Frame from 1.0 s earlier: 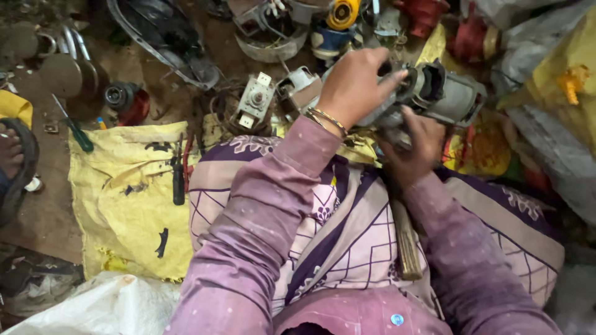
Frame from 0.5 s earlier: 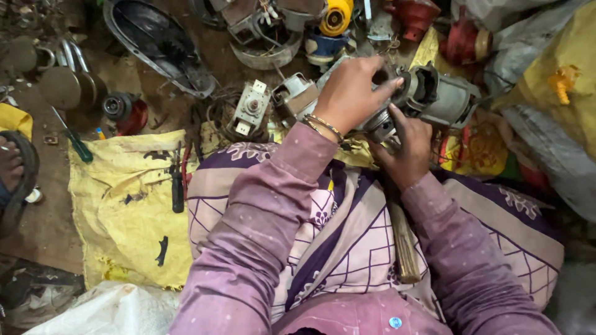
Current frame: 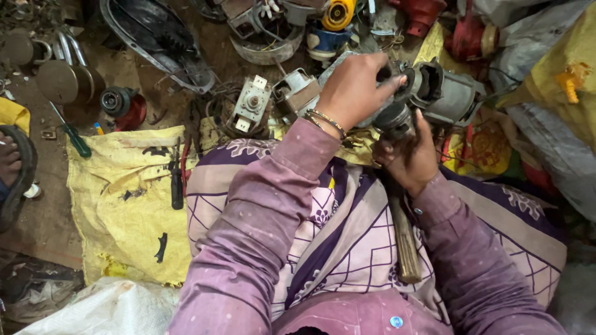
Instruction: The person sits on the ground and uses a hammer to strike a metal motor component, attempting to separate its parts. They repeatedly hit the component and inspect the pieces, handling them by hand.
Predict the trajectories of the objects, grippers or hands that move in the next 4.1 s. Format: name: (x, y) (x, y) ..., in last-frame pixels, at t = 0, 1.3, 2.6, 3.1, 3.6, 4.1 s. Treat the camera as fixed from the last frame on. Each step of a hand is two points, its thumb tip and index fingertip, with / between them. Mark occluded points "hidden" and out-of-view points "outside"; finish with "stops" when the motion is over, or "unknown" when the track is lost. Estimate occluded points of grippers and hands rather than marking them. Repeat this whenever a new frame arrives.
small round black and metal coupling: (393, 117) (384, 122) (389, 118) (392, 118) (401, 110) (404, 110)
left hand: (404, 80)/(381, 71) (397, 82)/(376, 76) (399, 86)/(379, 77) (400, 84)/(382, 76) (405, 91)/(387, 79) (402, 94)/(385, 88)
right hand: (422, 112)/(388, 119) (377, 140)/(397, 105) (376, 134)/(399, 99) (376, 134)/(401, 100) (429, 110)/(402, 110) (431, 104)/(401, 106)

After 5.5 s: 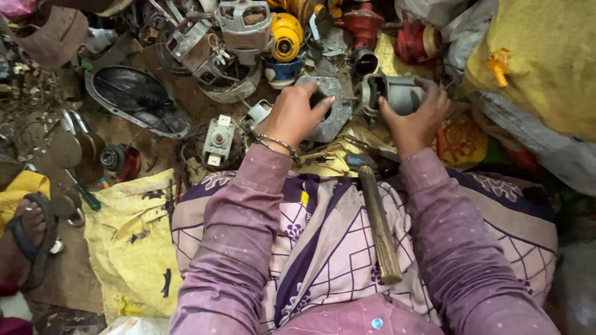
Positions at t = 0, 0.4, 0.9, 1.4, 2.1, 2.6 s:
grey cylindrical motor housing: (396, 96) (389, 106) (325, 100) (331, 98) (335, 97) (332, 91)
wooden-handled hammer: (376, 219) (376, 219) (376, 219) (377, 214) (388, 201) (400, 205)
left hand: (334, 99)/(316, 97) (315, 73)/(306, 66) (335, 109)/(306, 67) (323, 123)/(315, 78) (325, 121)/(319, 73) (338, 119)/(310, 64)
right hand: (383, 100)/(421, 82) (374, 117)/(407, 94) (322, 157)/(325, 131) (364, 226)/(382, 195) (366, 213)/(386, 181) (380, 204)/(379, 210)

